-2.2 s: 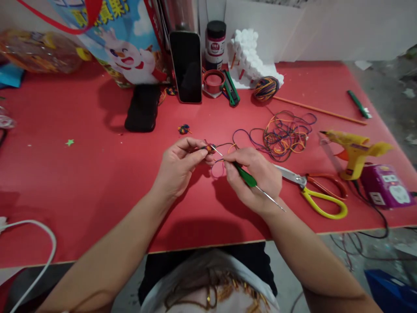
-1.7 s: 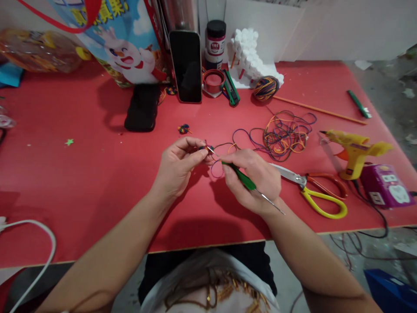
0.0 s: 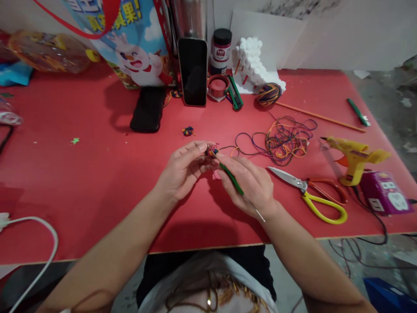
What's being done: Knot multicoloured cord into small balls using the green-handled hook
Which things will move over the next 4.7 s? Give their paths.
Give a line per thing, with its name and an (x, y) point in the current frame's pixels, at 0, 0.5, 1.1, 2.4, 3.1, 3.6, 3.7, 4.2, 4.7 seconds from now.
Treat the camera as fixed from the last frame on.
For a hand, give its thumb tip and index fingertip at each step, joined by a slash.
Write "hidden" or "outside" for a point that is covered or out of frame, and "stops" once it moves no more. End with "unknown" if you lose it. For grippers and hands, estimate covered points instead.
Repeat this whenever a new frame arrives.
green-handled crochet hook: (235, 182) (235, 185) (230, 189) (234, 187) (244, 181) (252, 173) (253, 171) (241, 192) (246, 186)
multicoloured cord with partly knotted ball: (211, 151) (215, 157) (209, 156) (206, 154) (208, 158) (207, 161) (207, 161) (206, 157) (206, 154)
left hand: (213, 145)/(213, 147) (216, 152)/(217, 153) (209, 145)/(203, 148) (209, 144)/(202, 145) (213, 150)/(210, 150) (216, 150)/(208, 148) (215, 150)/(208, 148) (209, 144)/(205, 144) (208, 145)/(208, 146)
right hand: (223, 174)/(216, 160) (222, 173)/(214, 166) (217, 175)/(208, 168) (219, 173)/(210, 166) (221, 170)/(214, 167) (225, 166)/(221, 163) (226, 165)/(222, 162) (222, 178)/(212, 174) (222, 171)/(215, 167)

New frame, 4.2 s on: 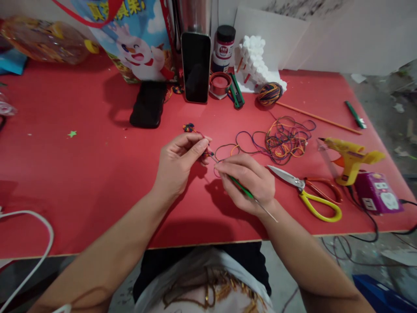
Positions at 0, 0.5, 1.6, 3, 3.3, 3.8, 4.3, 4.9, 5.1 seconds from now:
green-handled crochet hook: (242, 189) (247, 183) (243, 177) (243, 174) (249, 171) (246, 172) (236, 179) (268, 170) (250, 169)
multicoloured cord with partly knotted ball: (208, 153) (209, 151) (207, 150) (208, 157) (209, 160) (209, 159) (207, 153) (213, 155) (221, 164)
left hand: (211, 141)/(208, 140) (211, 141)/(211, 143) (210, 138)/(205, 140) (216, 146)/(216, 147) (218, 149)/(215, 152) (218, 148)/(215, 151) (213, 146)/(215, 148) (216, 149)/(216, 149) (221, 164)/(220, 155)
right hand: (223, 175)/(214, 170) (224, 168)/(217, 164) (223, 167)/(219, 162) (222, 165)/(217, 162) (226, 164)/(222, 162) (226, 164)/(221, 163) (222, 170)/(213, 162) (249, 149)/(237, 145) (235, 157)/(226, 141)

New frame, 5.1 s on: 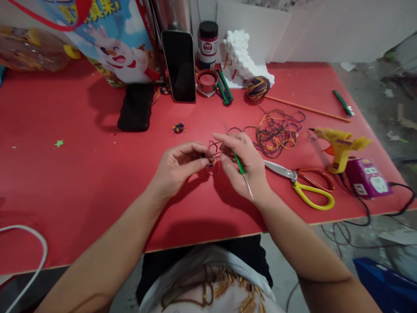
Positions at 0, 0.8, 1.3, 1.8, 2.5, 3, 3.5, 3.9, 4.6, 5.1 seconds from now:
green-handled crochet hook: (239, 164) (246, 169) (252, 168) (254, 165) (252, 163) (246, 164) (250, 160) (247, 163) (247, 163) (244, 158)
multicoloured cord with partly knotted ball: (210, 162) (206, 155) (209, 155) (216, 157) (215, 158) (214, 163) (213, 163) (216, 168) (218, 171) (217, 173)
left hand: (211, 161)/(209, 153) (213, 161)/(214, 154) (215, 160)/(209, 151) (209, 154)/(216, 149) (217, 166)/(218, 147) (220, 161)/(219, 161) (214, 164)/(216, 155) (218, 171)/(219, 164) (223, 168)/(219, 167) (222, 166)/(219, 162)
right hand: (224, 154)/(212, 138) (225, 158)/(218, 153) (223, 153)/(218, 153) (224, 151)/(219, 152) (222, 153)/(218, 154) (218, 157)/(213, 157) (224, 148)/(221, 152) stops

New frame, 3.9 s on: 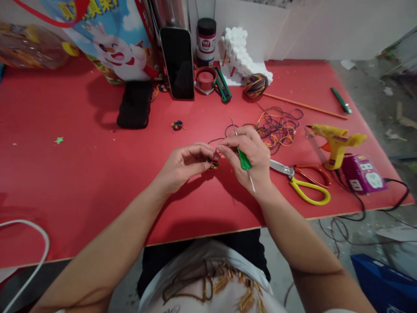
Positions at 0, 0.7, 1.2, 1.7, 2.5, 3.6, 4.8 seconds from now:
green-handled crochet hook: (243, 158) (244, 158) (241, 153) (250, 152) (251, 157) (249, 169) (263, 157)
multicoloured cord with partly knotted ball: (214, 163) (215, 166) (214, 169) (215, 158) (213, 156) (199, 142) (216, 153)
left hand: (215, 167)/(216, 159) (220, 163)/(217, 162) (219, 161)/(217, 158) (220, 163)/(215, 153) (217, 158)/(210, 152) (200, 145)/(195, 145) (214, 159)/(215, 155)
right hand: (221, 145)/(219, 150) (220, 144)/(221, 151) (218, 143)/(219, 151) (224, 139)/(225, 148) (223, 145)/(225, 154) (214, 164)/(213, 165) (232, 142)/(231, 148)

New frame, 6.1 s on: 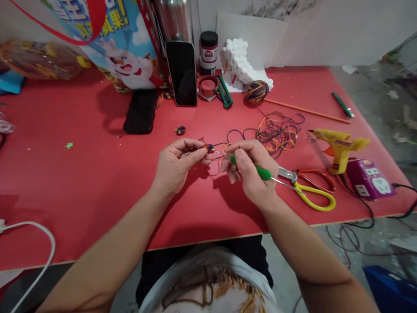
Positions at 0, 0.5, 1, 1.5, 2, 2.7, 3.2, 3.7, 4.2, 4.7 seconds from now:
green-handled crochet hook: (256, 170) (251, 169) (251, 169) (252, 170) (241, 182) (233, 185) (228, 184) (226, 183) (228, 183) (241, 177)
right hand: (236, 153)/(228, 152) (230, 153)/(224, 155) (229, 152)/(223, 155) (232, 153)/(224, 156) (217, 163)/(212, 166) (211, 167)/(208, 166) (211, 170)/(204, 168) (211, 169)/(204, 166) (212, 169)/(205, 166) (216, 162)/(215, 161)

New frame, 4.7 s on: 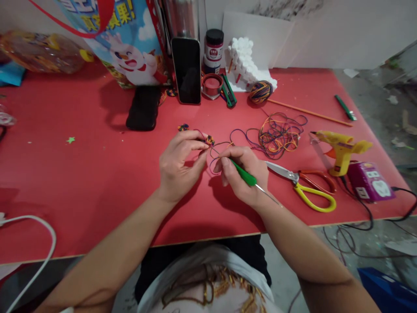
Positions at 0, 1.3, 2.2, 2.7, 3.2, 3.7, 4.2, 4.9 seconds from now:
green-handled crochet hook: (246, 176) (250, 160) (247, 162) (245, 158) (238, 163) (243, 163) (239, 166) (241, 148)
multicoloured cord with partly knotted ball: (209, 141) (216, 151) (218, 162) (215, 159) (213, 154) (215, 155) (213, 151) (226, 171)
left hand: (209, 152)/(213, 149) (217, 160)/(216, 153) (223, 162)/(218, 161) (219, 155)/(214, 155) (207, 142)/(199, 145) (212, 158)/(217, 154) (215, 155)/(214, 141) (233, 173)/(227, 173)
right hand: (221, 160)/(219, 159) (226, 151)/(227, 153) (222, 153)/(222, 157) (223, 149)/(220, 148) (214, 158)/(217, 155) (217, 158)/(219, 156) (217, 158)/(215, 155) (236, 155)/(239, 116)

